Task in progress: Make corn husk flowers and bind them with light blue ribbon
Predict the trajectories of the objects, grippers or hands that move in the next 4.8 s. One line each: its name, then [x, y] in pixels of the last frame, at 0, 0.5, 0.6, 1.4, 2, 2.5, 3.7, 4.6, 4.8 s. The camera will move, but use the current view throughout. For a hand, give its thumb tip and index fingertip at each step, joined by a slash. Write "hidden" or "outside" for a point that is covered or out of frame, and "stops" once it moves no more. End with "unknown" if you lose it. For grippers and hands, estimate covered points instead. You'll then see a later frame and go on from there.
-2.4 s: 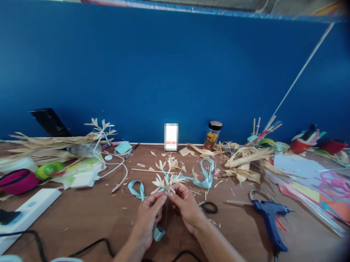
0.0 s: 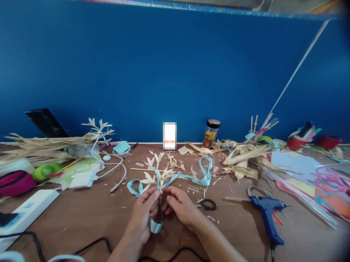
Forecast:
single corn husk flower: [166, 178] [167, 178] [167, 177] [171, 176] [189, 184] [191, 186] [191, 190] stops
light blue ribbon: [189, 177] [188, 177] [188, 178] [191, 181] [180, 177] stops
blue hot glue gun: [266, 209] [266, 209] [266, 209] [266, 209] [266, 209] [266, 209] [286, 203] [201, 199] [196, 204]
left hand: [160, 191]/[159, 190] [161, 192]/[159, 190] [161, 192]/[159, 190] [162, 194]/[162, 190] [160, 192]/[159, 190] [163, 194]/[161, 191] [164, 192]/[161, 195] [164, 193]/[163, 198] [165, 192]/[164, 198]
right hand: [167, 198]/[160, 194] [163, 203]/[160, 198] [162, 202]/[162, 204] [167, 185]/[168, 187] [191, 192]/[190, 192] [196, 193]/[195, 189] [283, 221]/[292, 209] [209, 207]/[201, 214] [205, 215]/[198, 218]

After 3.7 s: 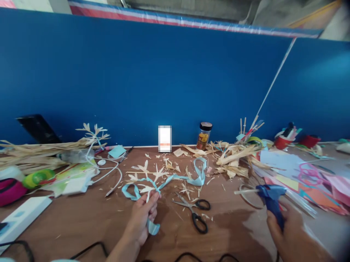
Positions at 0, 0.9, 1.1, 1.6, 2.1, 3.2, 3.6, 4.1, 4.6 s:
corn husk flower sprig with blue-wrapped stem: [150, 181] [151, 182] [152, 182] [153, 181] [153, 182] [152, 182] [155, 181] [159, 182] [171, 194]
blue hot glue gun: [271, 196] [193, 196] [189, 201] [188, 201] [188, 201] [192, 205] [250, 197] [257, 201] [257, 201]
left hand: [159, 193]/[156, 196] [159, 193]/[158, 198] [160, 193]/[159, 199] [159, 193]/[160, 199] [160, 193]/[159, 198] [161, 194]/[160, 199] [164, 195]/[162, 200] [170, 197]/[167, 201] [178, 217]/[176, 223]
right hand: [268, 213]/[277, 202] [201, 203]/[194, 211] [197, 210]/[191, 215] [195, 211]/[189, 216] [194, 211]/[188, 215] [200, 215]/[194, 221] [254, 211]/[257, 197] [243, 215]/[238, 202] [178, 205]/[172, 204]

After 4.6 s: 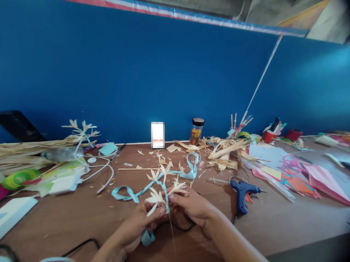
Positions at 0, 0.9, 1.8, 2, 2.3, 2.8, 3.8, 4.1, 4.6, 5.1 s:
corn husk flower sprig with blue-wrapped stem: [162, 188] [163, 183] [161, 183] [161, 183] [162, 183] [165, 181] stops
left hand: [168, 208]/[167, 214] [162, 199]/[160, 206] [165, 204]/[163, 207] [164, 204]/[164, 206] [163, 206]/[164, 201] [158, 200]/[165, 202] [164, 199]/[161, 195] [164, 200]/[163, 199] [165, 201]/[161, 199] [167, 204]/[169, 199]

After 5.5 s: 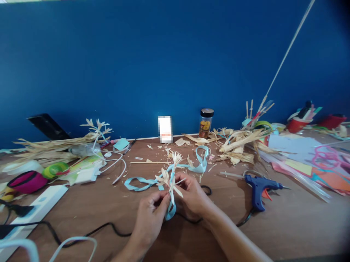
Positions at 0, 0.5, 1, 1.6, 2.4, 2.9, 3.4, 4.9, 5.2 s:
corn husk flower sprig with blue-wrapped stem: [172, 175] [163, 171] [157, 163] [148, 150] [123, 143] [113, 139] hidden [155, 157] [160, 155]
single corn husk flower: hidden hidden hidden hidden [186, 179] [186, 179] [186, 179] [159, 196] [164, 173]
light blue ribbon: [182, 166] [178, 167] [177, 169] [170, 173] [174, 200] [169, 206] hidden [171, 172] [167, 195]
left hand: [171, 196]/[176, 195] [163, 190]/[168, 187] [155, 184]/[158, 183] [145, 164]/[149, 164] [125, 156]/[128, 156] [122, 153]/[127, 151] unknown
right hand: [171, 187]/[171, 186] [170, 187]/[170, 181] [160, 192]/[160, 192] [173, 182]/[170, 186] unknown

